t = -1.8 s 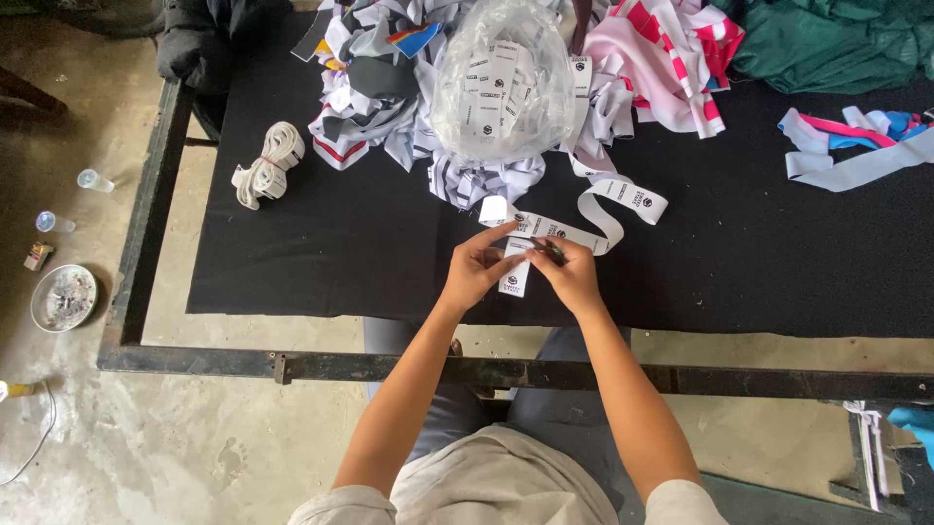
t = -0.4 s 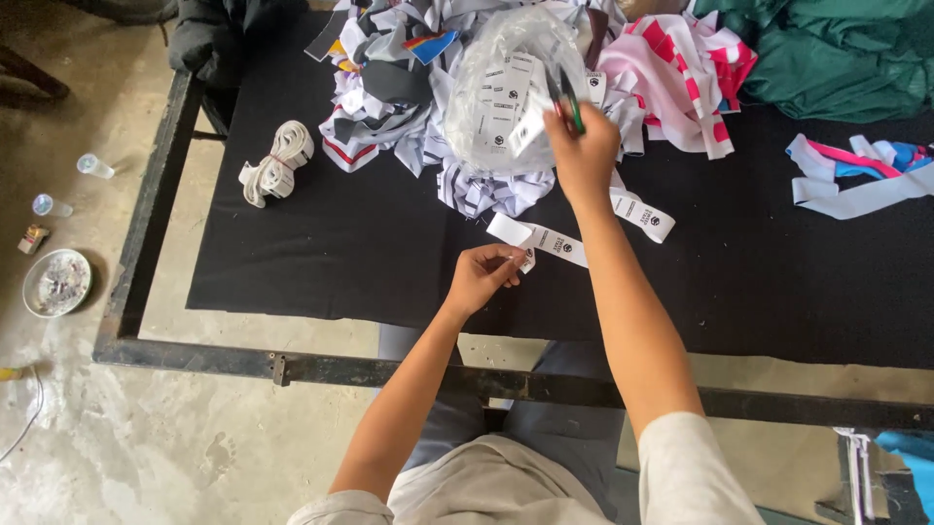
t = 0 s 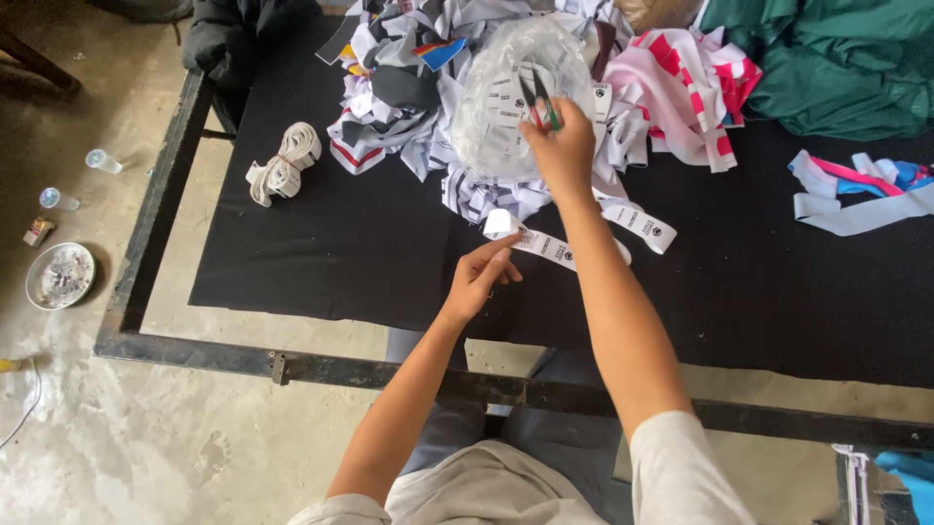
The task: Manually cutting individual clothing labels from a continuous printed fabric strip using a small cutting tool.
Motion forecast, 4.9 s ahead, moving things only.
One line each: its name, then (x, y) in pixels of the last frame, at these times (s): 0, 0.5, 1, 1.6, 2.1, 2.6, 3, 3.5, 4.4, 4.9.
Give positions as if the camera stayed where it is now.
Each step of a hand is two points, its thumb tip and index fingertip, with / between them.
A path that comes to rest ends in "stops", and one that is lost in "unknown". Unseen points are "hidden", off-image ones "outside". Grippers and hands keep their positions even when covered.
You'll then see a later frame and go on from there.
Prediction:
small thread snips with red and green handles: (540, 105) (573, 249) (545, 279) (549, 280) (566, 270) (560, 273) (559, 274) (536, 265) stops
long white printed label strip: (550, 248) (587, 261) (585, 267) (580, 260) (581, 259) (578, 259) stops
left hand: (506, 253)/(522, 239) (514, 272)/(534, 243) (534, 294)/(547, 261) (540, 295)/(546, 269) (529, 272)/(523, 268) (530, 272)/(526, 269) (525, 267)/(524, 271) (505, 256)/(511, 260) (515, 265)/(515, 269) (518, 266)/(517, 272)
right hand: (522, 124)/(534, 116) (547, 247)/(549, 248) (539, 286)/(543, 288) (544, 286)/(549, 291) (538, 270)/(539, 267) (531, 275)/(533, 276) (531, 272)/(534, 266) (539, 268)/(534, 263) (536, 270)/(529, 271) (537, 270)/(528, 273)

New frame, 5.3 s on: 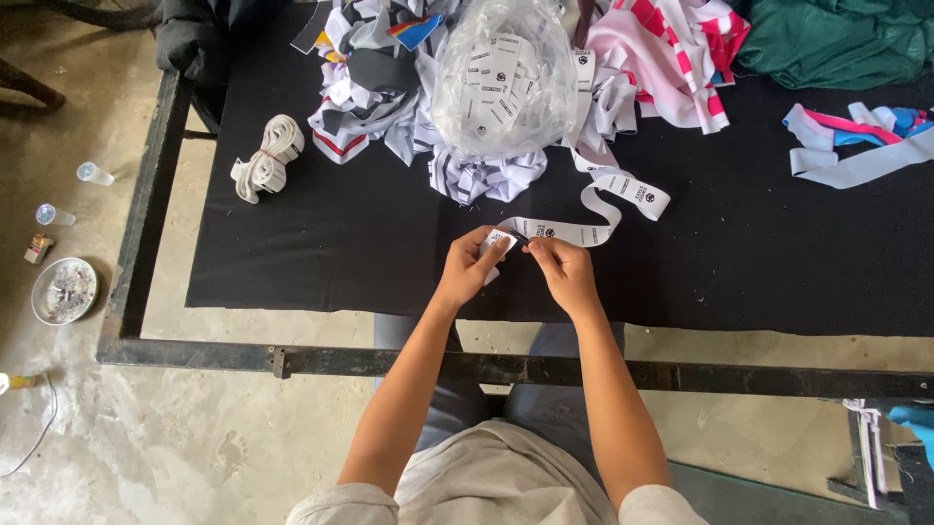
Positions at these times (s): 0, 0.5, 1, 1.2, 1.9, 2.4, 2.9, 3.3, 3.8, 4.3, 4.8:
small thread snips with red and green handles: (525, 244) (524, 243) (524, 242) (523, 242) (524, 242) (525, 243) (526, 241) (524, 243) (524, 242) (532, 237) (588, 230)
long white printed label strip: (563, 232) (563, 231) (563, 232) (563, 231) (561, 231) (562, 231) (563, 231) (561, 230) (562, 231) (568, 231) (534, 239)
left hand: (504, 238)/(509, 242) (509, 244)/(512, 247) (508, 245)/(514, 247) (510, 245)/(513, 246) (509, 244)/(514, 245) (511, 242)/(516, 244) (511, 242)/(515, 245) (509, 241)/(515, 245) (508, 241)/(514, 245) (513, 243)/(517, 243) (534, 262)/(523, 227)
right hand: (533, 242)/(525, 249) (531, 242)/(524, 247) (531, 244)/(526, 248) (532, 243)/(526, 248) (532, 243)/(526, 249) (530, 243)/(524, 248) (536, 241)/(526, 250) (530, 244)/(524, 249) (528, 243)/(522, 248) (540, 239)/(532, 243) (560, 233)/(565, 234)

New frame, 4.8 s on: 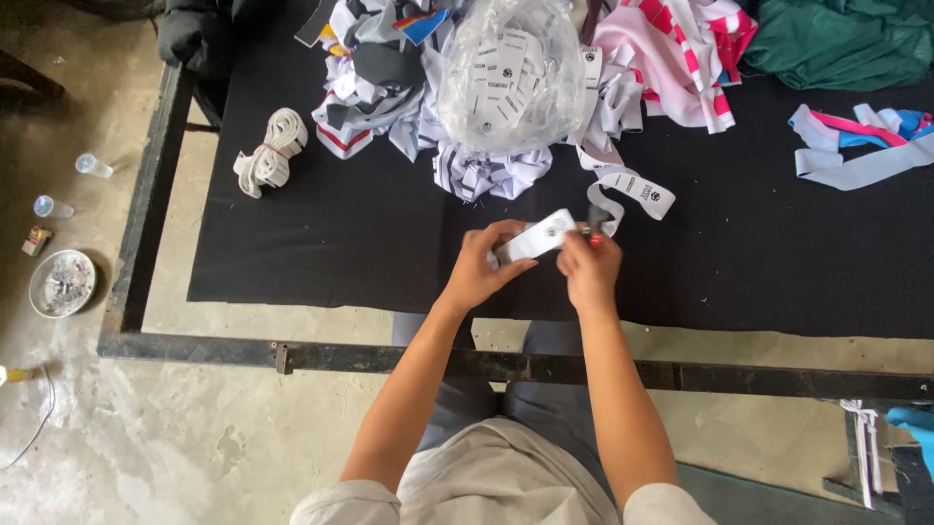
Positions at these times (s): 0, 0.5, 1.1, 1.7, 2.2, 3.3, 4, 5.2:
small thread snips with red and green handles: (593, 229) (661, 239) (668, 246) (674, 247) (671, 254) (606, 237) (582, 240) (525, 262)
long white printed label strip: (539, 238) (570, 229) (565, 224) (517, 248) (517, 263) (526, 252) (512, 234) (503, 220)
left hand: (539, 261)/(528, 226) (504, 250)/(498, 234) (502, 237)/(482, 236) (381, 225)/(430, 211) (456, 212)/(390, 197) (520, 252)/(514, 225) (515, 242)/(491, 228) (477, 222)/(476, 213)
right hand: (564, 232)/(570, 233) (649, 229)/(646, 226) (686, 232)/(668, 230) (677, 228)/(661, 244) (686, 233)/(670, 242) (596, 230)/(575, 215) (568, 235)/(541, 216) (508, 262)/(500, 230)

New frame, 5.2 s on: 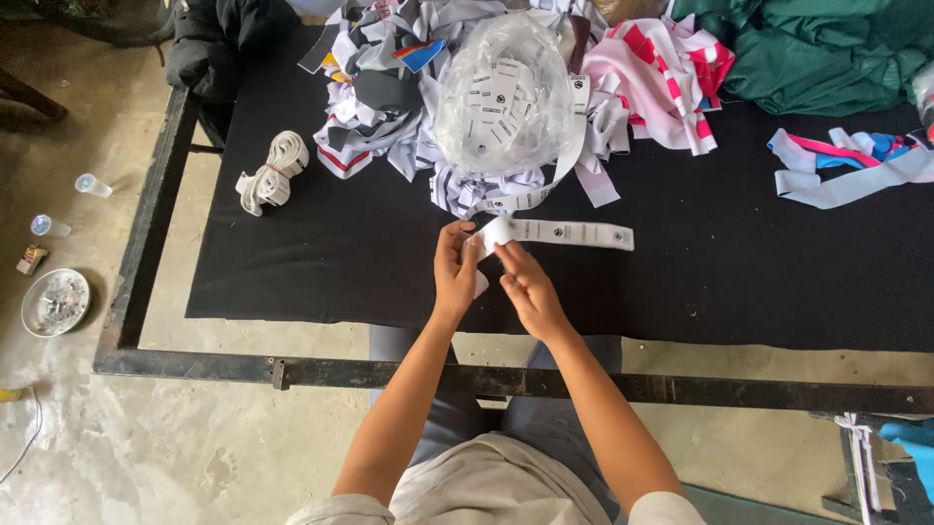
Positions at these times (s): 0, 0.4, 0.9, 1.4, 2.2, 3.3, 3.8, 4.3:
small thread snips with red and green handles: (520, 276) (555, 258) (624, 253) (531, 270) (531, 268) (609, 249) (589, 251) (539, 263)
long white printed label strip: (498, 235) (517, 240) (541, 230) (503, 240) (492, 240) (524, 252) (518, 256) (512, 253)
left hand: (473, 237)/(472, 228) (488, 247)/(481, 223) (473, 242)/(470, 223) (494, 260)/(496, 218) (489, 248)/(482, 215) (461, 239)/(466, 231) (476, 239)/(465, 224) (522, 265)/(503, 218)
right hand: (503, 276)/(495, 244) (541, 253)/(542, 221) (616, 241)/(624, 213) (512, 269)/(500, 246) (512, 268)/(500, 245) (593, 239)/(585, 214) (573, 223)/(558, 234) (514, 263)/(502, 243)

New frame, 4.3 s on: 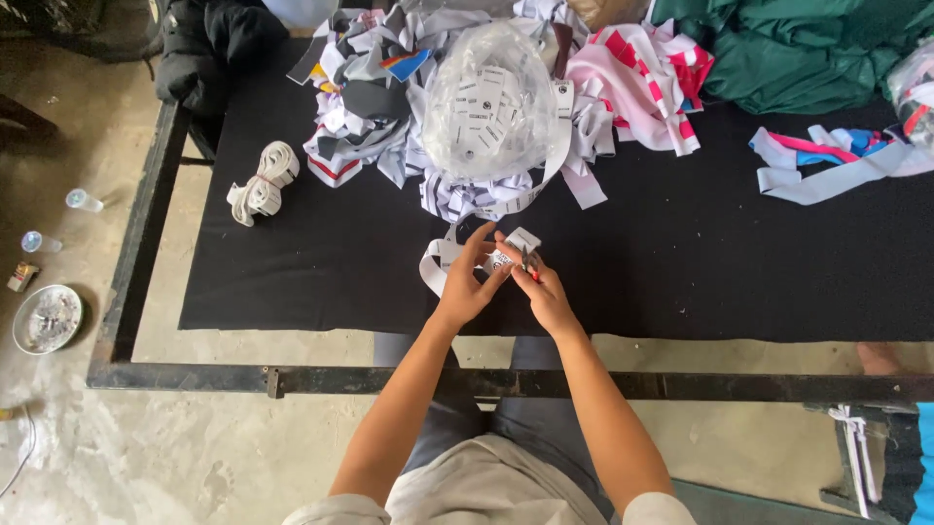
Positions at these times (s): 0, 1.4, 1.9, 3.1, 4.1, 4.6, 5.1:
small thread snips with red and green handles: (528, 264) (568, 255) (562, 255) (560, 259) (550, 266) (611, 256) (510, 283)
left hand: (513, 267)/(492, 221) (474, 249)/(475, 230) (479, 256)/(471, 221) (496, 256)/(490, 234) (513, 271)/(506, 238) (401, 233)/(403, 213) (464, 241)/(463, 226)
right hand: (504, 264)/(491, 245) (554, 250)/(545, 227) (544, 253)/(534, 230) (538, 255)/(529, 247) (534, 252)/(530, 236) (581, 242)/(594, 229) (497, 274)/(491, 256)

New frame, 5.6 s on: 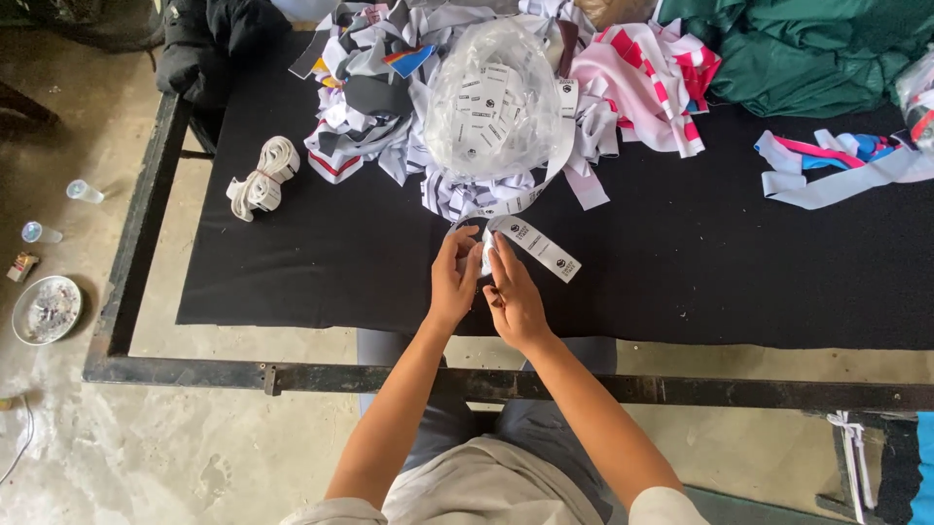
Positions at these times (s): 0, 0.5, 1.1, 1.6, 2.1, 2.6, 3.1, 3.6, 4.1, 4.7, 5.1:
small thread snips with red and green handles: (498, 296) (486, 306) (487, 297) (561, 263) (554, 265) (551, 263) (555, 264) (563, 256) (537, 265) hidden hidden
long white printed label strip: (498, 232) (488, 252) (496, 249) (507, 255) (501, 261) (507, 252) (513, 260) (503, 257) (481, 261) (491, 263) (502, 270)
left hand: (477, 247)/(478, 231) (454, 242)/(453, 227) (464, 243)/(466, 229) (474, 247)/(469, 233) (474, 244)/(459, 227) (493, 263)/(489, 238) (503, 277)/(507, 269) (503, 277)/(509, 260) (489, 262)/(485, 244) (501, 274)/(496, 246) (510, 285)/(511, 255)
right hand: (486, 286)/(488, 251) (476, 300)/(466, 276) (478, 292)/(470, 261) (542, 256)/(554, 221) (539, 257)/(543, 226) (534, 259)/(532, 224) (539, 257)/(535, 225) (549, 252)/(542, 229) (527, 261)/(527, 259) (532, 254)/(543, 288) (523, 256)/(539, 289)

